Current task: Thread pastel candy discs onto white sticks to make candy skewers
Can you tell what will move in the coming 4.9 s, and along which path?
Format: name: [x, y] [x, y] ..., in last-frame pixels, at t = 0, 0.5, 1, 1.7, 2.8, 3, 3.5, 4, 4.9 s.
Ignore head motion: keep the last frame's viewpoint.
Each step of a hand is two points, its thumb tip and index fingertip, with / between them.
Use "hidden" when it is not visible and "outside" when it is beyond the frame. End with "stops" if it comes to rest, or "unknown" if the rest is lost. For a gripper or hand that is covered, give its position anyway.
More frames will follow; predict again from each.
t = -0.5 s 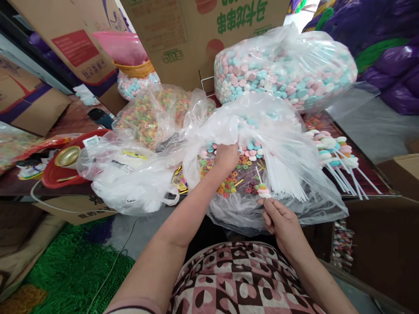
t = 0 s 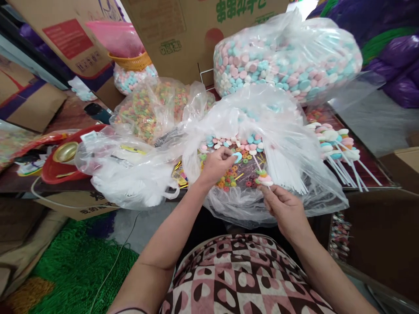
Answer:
white stick with stacked candies: [263, 177] [256, 167] [259, 167] [255, 193] [259, 192] [261, 188] [266, 186] [259, 188] [252, 190]
blue candy disc: [238, 157] [247, 180] [249, 180] [237, 172] [257, 184] [259, 181] [264, 178] [256, 179] [248, 182]
orange gummy ring: hidden hidden hidden hidden hidden hidden hidden [237, 158] [240, 170]
left hand: [236, 155]/[233, 157] [248, 177]/[244, 180] [252, 179]/[250, 178] [240, 171]/[239, 167] [253, 189]/[264, 182] [250, 184]/[261, 177] [236, 169]/[237, 170] [240, 161]/[241, 160] [240, 164]/[237, 168]
right hand: [260, 186]/[260, 194] [250, 177]/[254, 181] [251, 178]/[257, 184] [260, 207]/[253, 210] [258, 202]/[260, 217] [262, 196]/[262, 206] [267, 195]/[261, 198] [262, 197]/[255, 202] [255, 200]/[250, 208]

